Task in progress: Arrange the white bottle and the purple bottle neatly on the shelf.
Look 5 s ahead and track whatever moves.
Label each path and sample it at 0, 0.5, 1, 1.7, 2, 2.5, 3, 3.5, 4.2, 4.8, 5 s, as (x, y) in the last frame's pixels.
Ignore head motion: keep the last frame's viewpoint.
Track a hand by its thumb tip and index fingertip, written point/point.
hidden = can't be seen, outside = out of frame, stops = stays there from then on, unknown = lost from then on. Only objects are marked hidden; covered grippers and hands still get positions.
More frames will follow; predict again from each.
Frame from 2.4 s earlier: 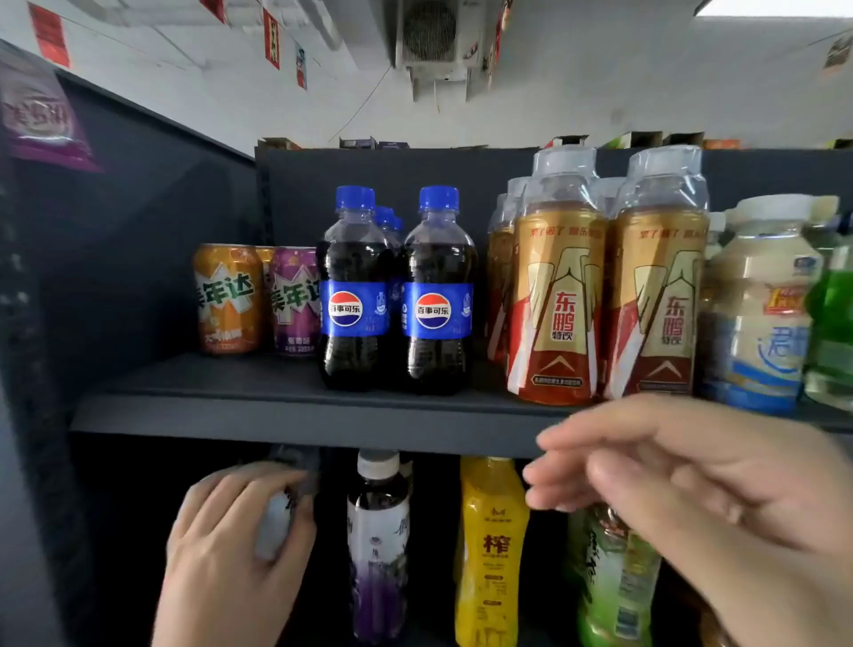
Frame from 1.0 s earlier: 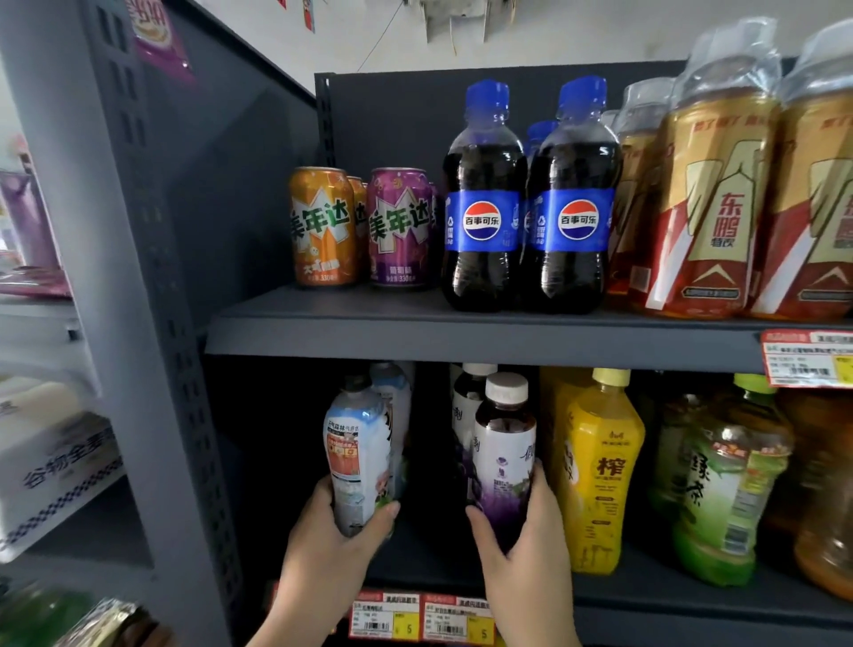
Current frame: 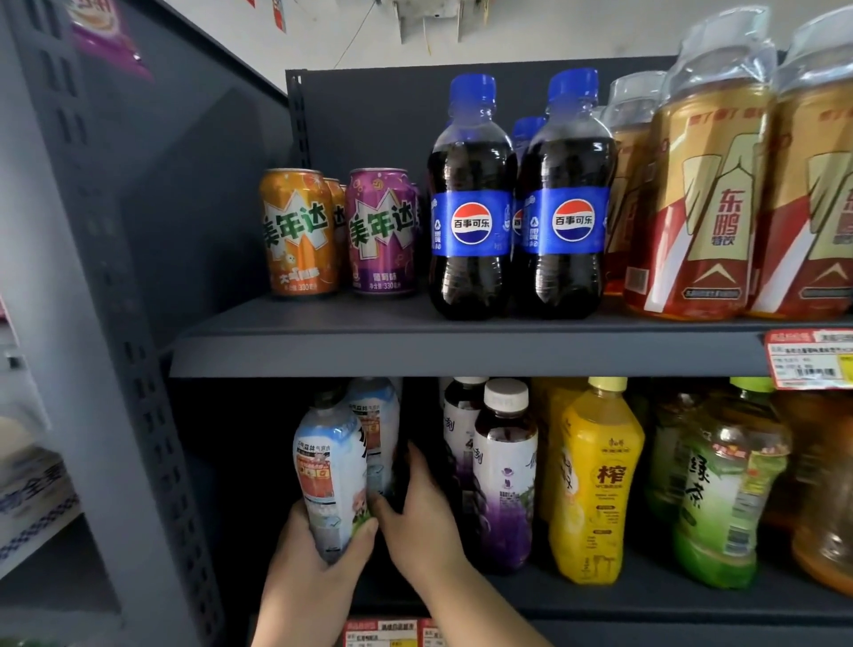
white and blue sparkling water bottle: (332, 475) (331, 474) (333, 474) (332, 473) (332, 472) (331, 474) (346, 479) (358, 476) stops
white and blue sparkling water bottle: (375, 438) (378, 438) (380, 437) (380, 437) (378, 437) (376, 438) (381, 434) (387, 421) stops
left hand: (379, 533)/(340, 494) (376, 532)/(341, 495) (376, 529)/(339, 493) (376, 531)/(338, 495) (378, 530)/(339, 496) (375, 530)/(321, 499) (383, 547)/(334, 497) (375, 546)/(355, 503) (379, 553)/(324, 478) (449, 572)/(448, 505) (445, 521)/(438, 468)
right hand: (367, 491)/(402, 431) (363, 491)/(382, 444) (368, 491)/(390, 448) (366, 493)/(383, 445) (369, 492)/(379, 443) (362, 492)/(388, 445) (385, 497)/(398, 455) (397, 489)/(391, 458) (411, 513)/(394, 483) (472, 527)/(529, 463) (475, 525)/(535, 463)

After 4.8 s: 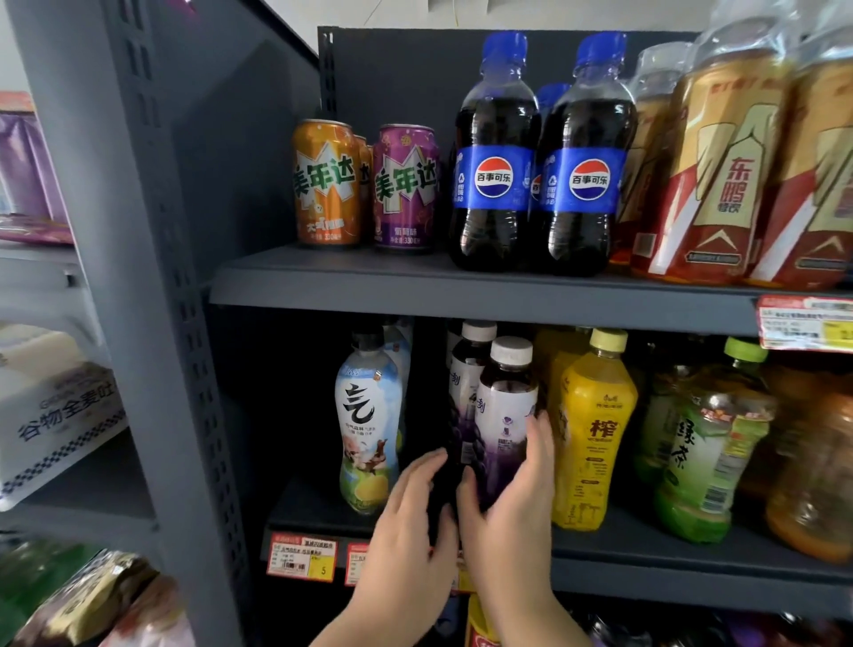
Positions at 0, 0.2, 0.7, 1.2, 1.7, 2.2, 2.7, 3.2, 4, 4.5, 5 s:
purple grape juice bottle: (505, 424) (503, 425) (509, 424) (509, 423) (510, 422) (510, 422) (510, 423) (510, 423) (489, 421) (474, 424) (472, 427)
purple grape juice bottle: (468, 390) (468, 390) (469, 390) (466, 390) (466, 390) (467, 388) (467, 385) (464, 385) (460, 370) stops
left hand: (446, 507)/(449, 448) (445, 464)/(441, 417) (471, 446)/(450, 393) (471, 445)/(453, 413) (472, 446)/(461, 410) (457, 443)/(445, 423) (447, 442)/(439, 428) (446, 447)/(436, 430) (453, 486)/(465, 439) (493, 501)/(450, 445) (494, 499)/(441, 445)
right hand: (470, 470)/(527, 414) (472, 470)/(533, 417) (480, 474)/(545, 423) (479, 476)/(540, 421) (480, 476)/(546, 424) (482, 476)/(542, 425) (482, 474)/(547, 426) (483, 475)/(545, 426) (479, 486)/(522, 429) (483, 482)/(501, 428) (488, 484)/(492, 437)

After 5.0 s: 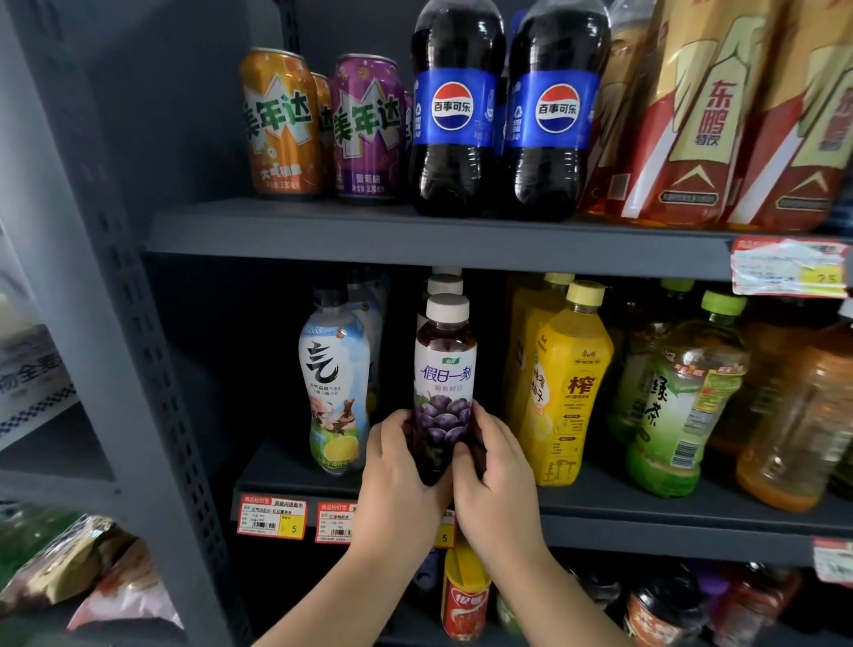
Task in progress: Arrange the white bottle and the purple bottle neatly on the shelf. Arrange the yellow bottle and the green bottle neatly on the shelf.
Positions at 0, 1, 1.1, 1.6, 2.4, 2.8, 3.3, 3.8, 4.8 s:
yellow honey pomelo bottle: (566, 384) (587, 385) (590, 383) (594, 383) (595, 386) (596, 385) (595, 383) (594, 383) (550, 385)
yellow honey pomelo bottle: (537, 339) (537, 339) (537, 339) (540, 355) (530, 358) (529, 357) (527, 357) (520, 357) (502, 335)
left hand: (464, 457)/(412, 406) (525, 429)/(532, 395) (527, 415)/(523, 374) (549, 401)/(518, 350) (549, 416)/(513, 364) (548, 417)/(517, 375) (547, 413)/(510, 374) (537, 414)/(509, 375) (516, 450)/(532, 429)
right hand: (459, 443)/(464, 397) (551, 442)/(591, 391) (555, 443)/(599, 393) (560, 445)/(606, 392) (562, 446)/(607, 395) (562, 446)/(607, 396) (564, 446)/(608, 397) (564, 446)/(613, 397) (553, 446)/(571, 398)

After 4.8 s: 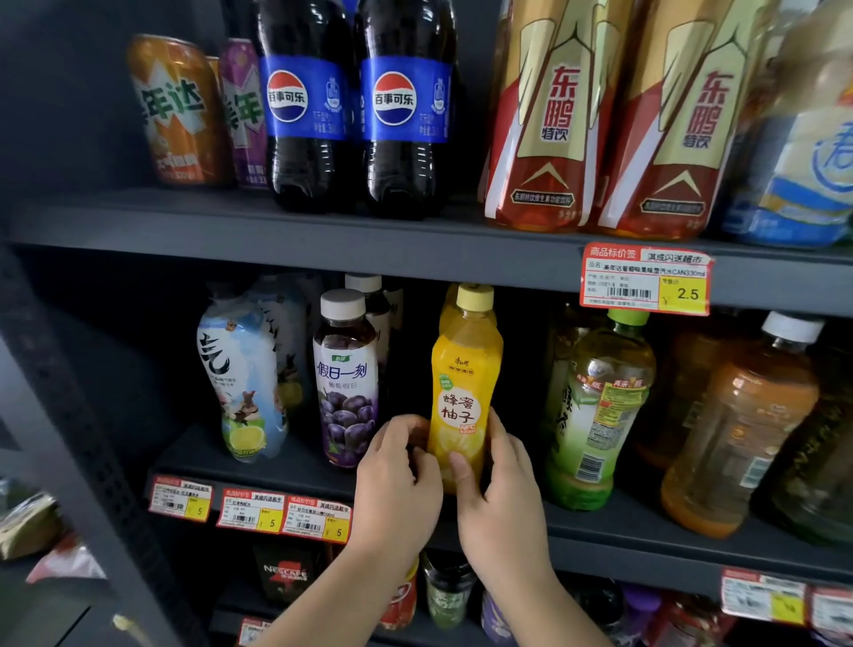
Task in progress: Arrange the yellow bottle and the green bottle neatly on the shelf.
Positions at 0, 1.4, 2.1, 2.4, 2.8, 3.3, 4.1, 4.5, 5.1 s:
green tea bottle: (601, 408) (619, 407) (632, 403) (634, 403) (634, 403) (634, 404) (623, 406) (602, 405) (594, 403)
green tea bottle: (564, 367) (564, 367) (575, 373) (586, 373) (592, 375) (595, 377) (675, 358) stops
left hand: (421, 452)/(436, 432) (549, 439)/(543, 396) (573, 433)/(536, 381) (577, 432)/(548, 379) (573, 438)/(554, 382) (568, 436)/(539, 388) (559, 465)/(566, 420) (550, 480)/(574, 448) (542, 474)/(565, 456)
right hand: (453, 450)/(485, 402) (579, 455)/(639, 410) (593, 466)/(653, 419) (594, 464)/(658, 418) (592, 466)/(656, 418) (595, 465)/(658, 416) (589, 472)/(639, 435) (593, 472)/(617, 420) (595, 465)/(607, 417)

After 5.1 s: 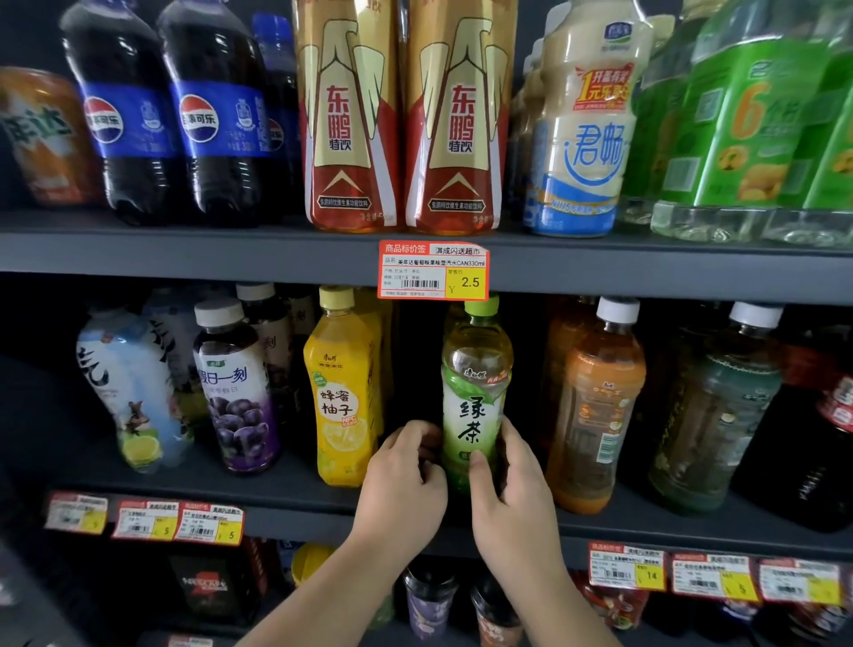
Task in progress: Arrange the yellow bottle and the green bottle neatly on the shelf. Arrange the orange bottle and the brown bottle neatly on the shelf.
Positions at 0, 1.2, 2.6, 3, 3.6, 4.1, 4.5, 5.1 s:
orange jasmine honey tea bottle: (597, 407) (599, 398) (633, 408) stops
left hand: (430, 465)/(447, 446) (455, 496)/(473, 491) (564, 443)/(528, 385) (579, 427)/(541, 390) (578, 425)/(540, 380) (575, 423)/(542, 390) (588, 424)/(547, 383) (581, 433)/(549, 387)
right hand: (472, 452)/(486, 407) (546, 472)/(622, 413) (586, 483)/(661, 429) (588, 482)/(661, 425) (590, 484)/(652, 421) stops

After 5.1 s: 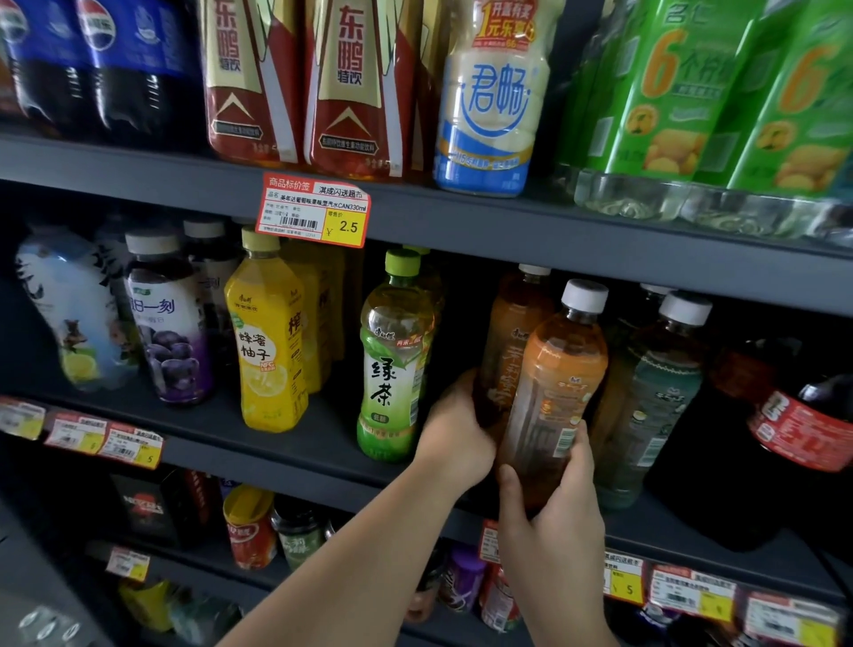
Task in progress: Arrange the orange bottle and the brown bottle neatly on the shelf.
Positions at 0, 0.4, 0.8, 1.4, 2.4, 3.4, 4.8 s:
orange jasmine honey tea bottle: (553, 395) (555, 394) (540, 391) (514, 384) stops
orange jasmine honey tea bottle: (514, 344) (516, 344) (512, 314) stops
brown tea bottle with dark green label: (648, 402) (648, 402) (648, 402) (648, 402) (661, 404) (714, 430) (709, 429)
brown tea bottle with dark green label: (632, 334) (632, 334) (632, 334) (632, 334) (632, 334) (634, 371) (629, 371)
left hand: (508, 415)/(489, 366) (508, 414)/(484, 364) (516, 449)/(503, 406) (519, 472)/(489, 408) (498, 484)/(477, 410) (616, 424)/(581, 371) (621, 430)/(589, 381)
right hand: (498, 470)/(573, 413) (500, 468)/(575, 413) (490, 472)/(548, 419) (513, 502)/(528, 432) (593, 454)/(680, 423) (649, 493)/(714, 447) (642, 488)/(714, 448)

